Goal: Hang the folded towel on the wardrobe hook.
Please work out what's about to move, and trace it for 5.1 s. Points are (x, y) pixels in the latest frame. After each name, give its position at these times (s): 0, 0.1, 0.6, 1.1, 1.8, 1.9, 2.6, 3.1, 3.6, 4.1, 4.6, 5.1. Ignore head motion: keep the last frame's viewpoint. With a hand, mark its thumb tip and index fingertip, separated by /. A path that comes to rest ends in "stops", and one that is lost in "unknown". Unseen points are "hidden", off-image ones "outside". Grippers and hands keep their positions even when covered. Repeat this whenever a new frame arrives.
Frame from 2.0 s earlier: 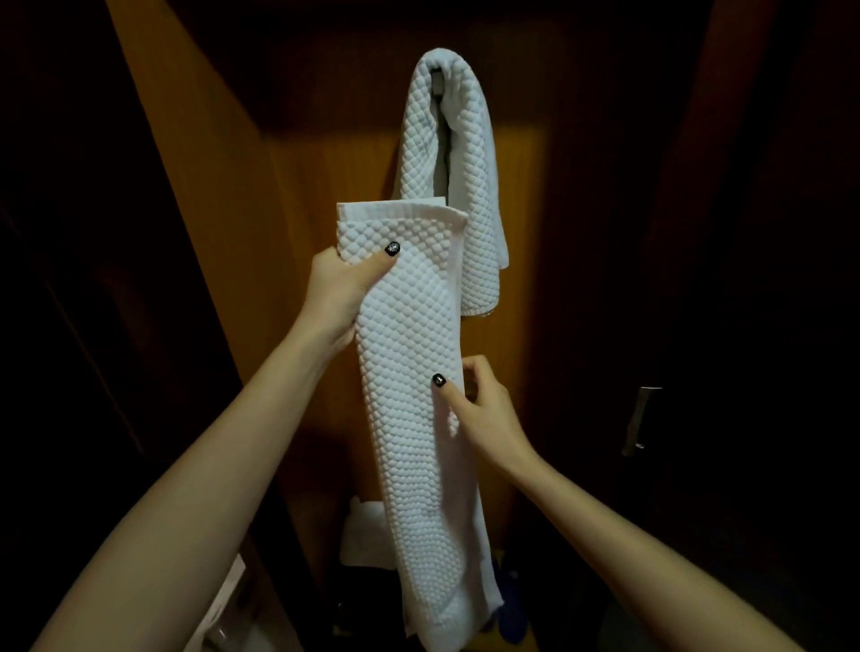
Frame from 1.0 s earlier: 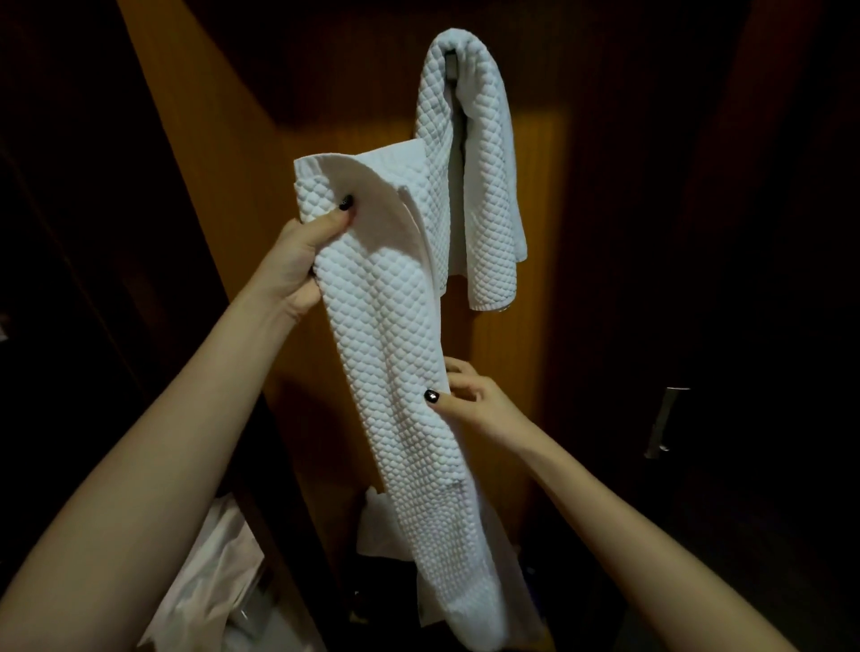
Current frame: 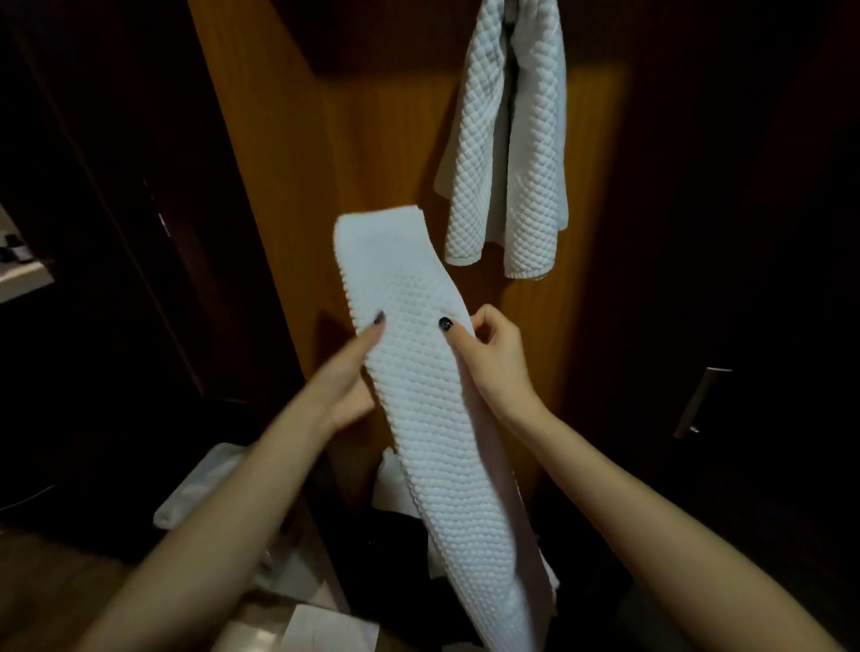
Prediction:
white waffle-textured towel: (433, 403) (444, 430) (441, 368) (439, 348) (442, 334) (443, 334) (456, 394) (441, 353) (492, 269) (511, 63) outside outside
left hand: (392, 314)/(418, 312) (412, 358)/(426, 346) (418, 313)/(426, 293) (403, 244)/(410, 228) (403, 224)/(412, 213) (407, 216)/(419, 208) (380, 285)/(384, 284) (386, 259)/(386, 253) (411, 169)/(424, 163) (347, 16)/(359, 25) outside outside
right hand: (443, 321)/(466, 341) (443, 323)/(464, 343) (471, 370)/(487, 374) (464, 378)/(478, 379) (490, 357)/(495, 364) (485, 355)/(486, 372) (472, 336)/(483, 361) (485, 382)/(481, 385) (542, 264)/(562, 311) (600, 5)/(634, 46) outside outside

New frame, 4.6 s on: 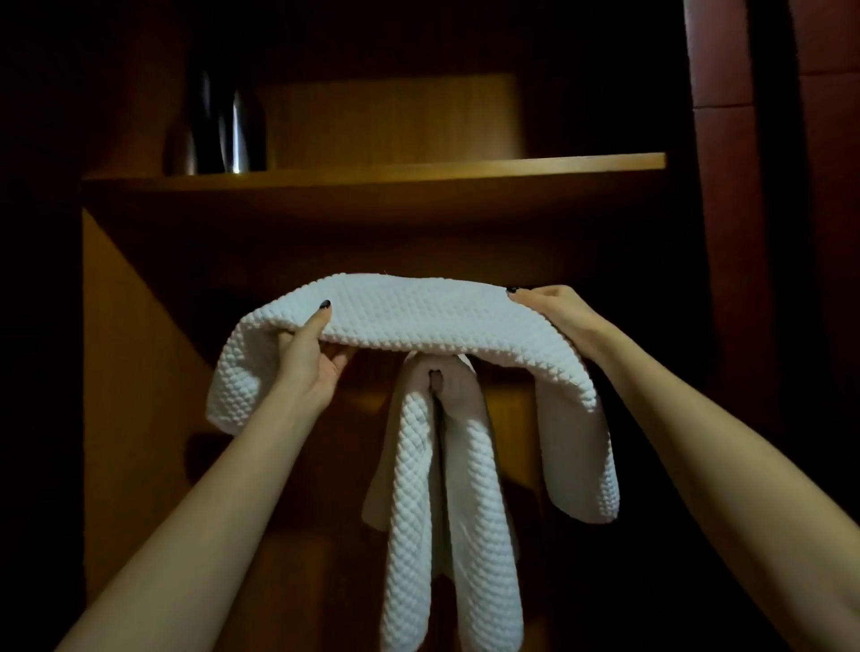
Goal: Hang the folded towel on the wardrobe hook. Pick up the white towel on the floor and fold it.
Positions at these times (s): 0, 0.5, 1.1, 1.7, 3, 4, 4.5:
white waffle-textured towel: (423, 312) (432, 339) (419, 346) (427, 344) (437, 347) hidden hidden
left hand: (333, 309)/(317, 304) (360, 352)/(350, 350) (361, 401)/(355, 379) (388, 379)/(389, 355) (421, 526)/(401, 484) unknown
right hand: (505, 291)/(519, 314) (495, 338)/(498, 349) (467, 341)/(459, 337) (456, 344)/(449, 341) (497, 539)/(506, 493) outside outside

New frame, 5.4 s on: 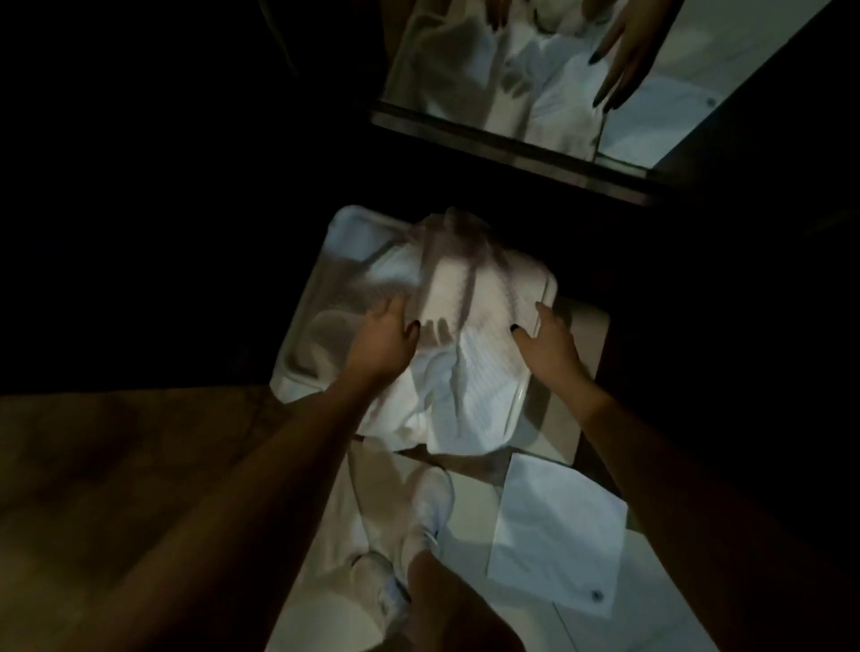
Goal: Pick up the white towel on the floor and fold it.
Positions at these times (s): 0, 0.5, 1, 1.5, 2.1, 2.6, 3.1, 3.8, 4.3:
white waffle-textured towel with label: (437, 336) (445, 331) (456, 316) (462, 454) hidden hidden hidden hidden hidden
left hand: (414, 322)/(401, 302) (424, 254)/(398, 237) (414, 262)/(409, 267) (325, 396)/(312, 426) unknown
right hand: (514, 325)/(538, 302) (521, 266)/(547, 261) (529, 289)/(537, 289) (563, 527)/(586, 458) unknown

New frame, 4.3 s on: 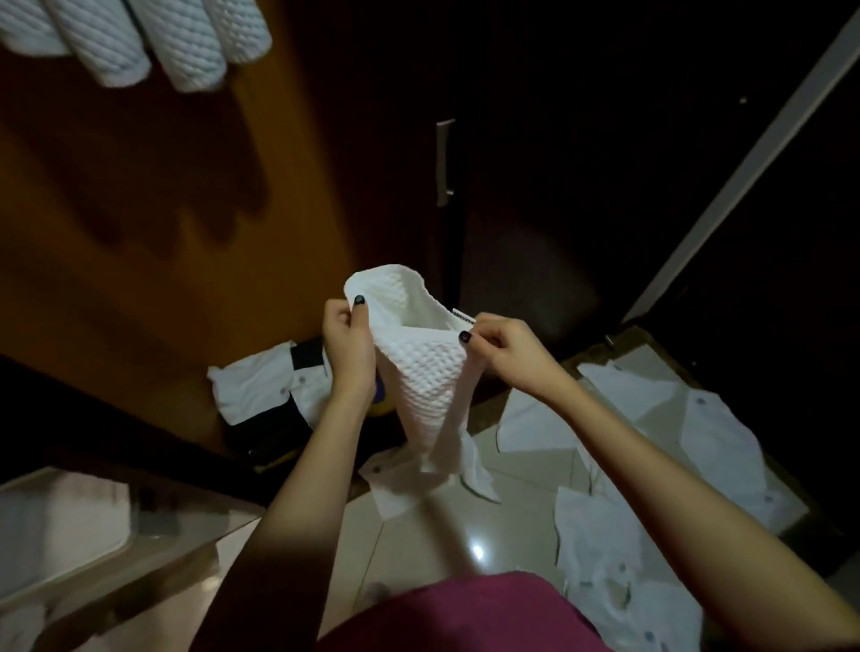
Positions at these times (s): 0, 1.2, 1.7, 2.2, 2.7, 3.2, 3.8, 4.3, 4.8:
white waffle-textured towel with label: (423, 363) (285, 412) (265, 404) (301, 401) (326, 388) (246, 399) (247, 382) (217, 257) (195, 197)
left hand: (361, 301)/(359, 314) (271, 273)/(263, 286) (189, 287)/(168, 306) (219, 286)/(222, 291) (299, 296)/(264, 309) (212, 269)/(138, 288) (123, 196)/(63, 240) (140, 123)/(140, 109) outside
right hand: (465, 338)/(476, 362) (311, 253)/(332, 266) (268, 272)/(274, 238) (282, 265)/(297, 274) (353, 241)/(354, 246) (270, 241)/(286, 241) (202, 169)/(230, 165) outside (213, 105)/(236, 51)

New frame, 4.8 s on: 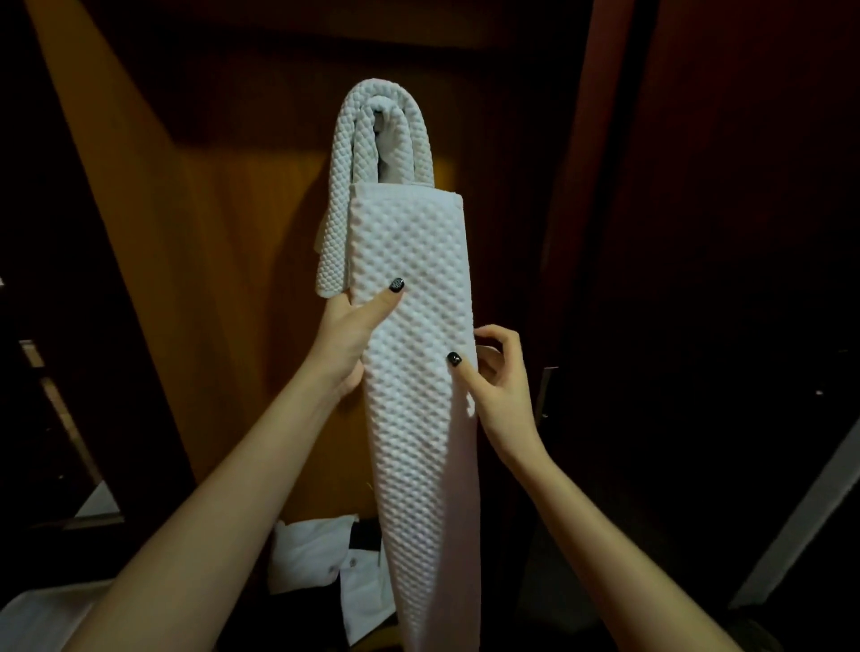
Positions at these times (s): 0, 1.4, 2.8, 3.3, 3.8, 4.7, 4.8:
white waffle-textured towel with label: (419, 397) (407, 410) (431, 445) (414, 413) (402, 417) stops
left hand: (399, 293)/(397, 278) (385, 281)/(368, 283) (411, 367)/(417, 356) (390, 325)/(402, 313) (373, 327)/(388, 314) (365, 323)/(383, 318) (359, 324)/(381, 318)
right hand: (449, 357)/(465, 335) (438, 399)/(440, 427) (464, 435)/(468, 431) (447, 424)/(438, 429) (439, 430)/(444, 455) (450, 416)/(452, 423) (441, 416)/(444, 421)

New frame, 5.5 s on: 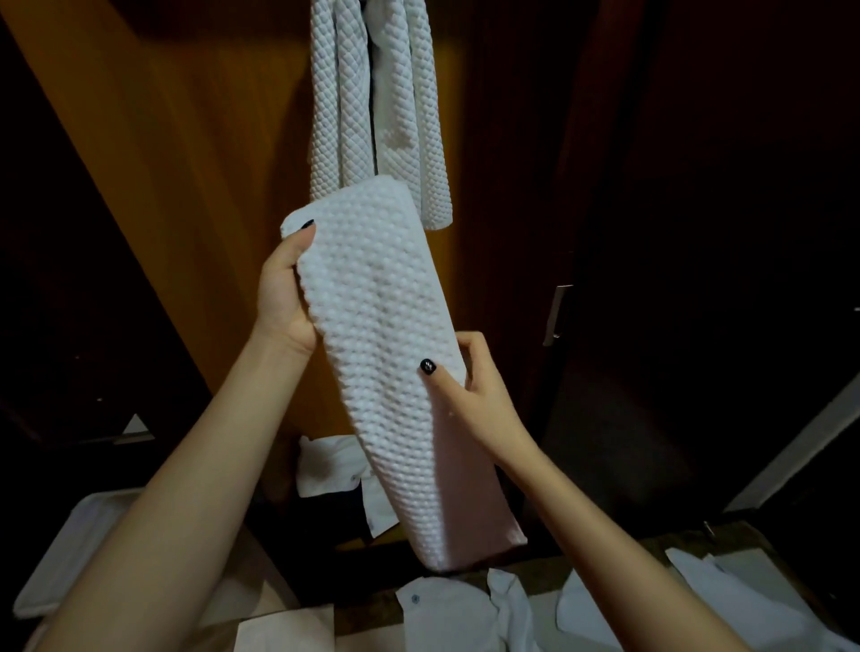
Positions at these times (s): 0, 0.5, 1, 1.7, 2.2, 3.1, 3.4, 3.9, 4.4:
white waffle-textured towel with label: (387, 343) (400, 320) (431, 336) (425, 360) (389, 216) outside outside outside outside
left hand: (324, 233)/(357, 223) (331, 189)/(372, 180) (316, 230)/(348, 218) (351, 256)/(375, 257) (260, 157)/(272, 150) outside outside outside outside
right hand: (425, 358)/(435, 344) (461, 386)/(437, 403) (513, 367)/(527, 362) (480, 373)/(494, 404) (452, 199)/(474, 228) outside outside outside outside

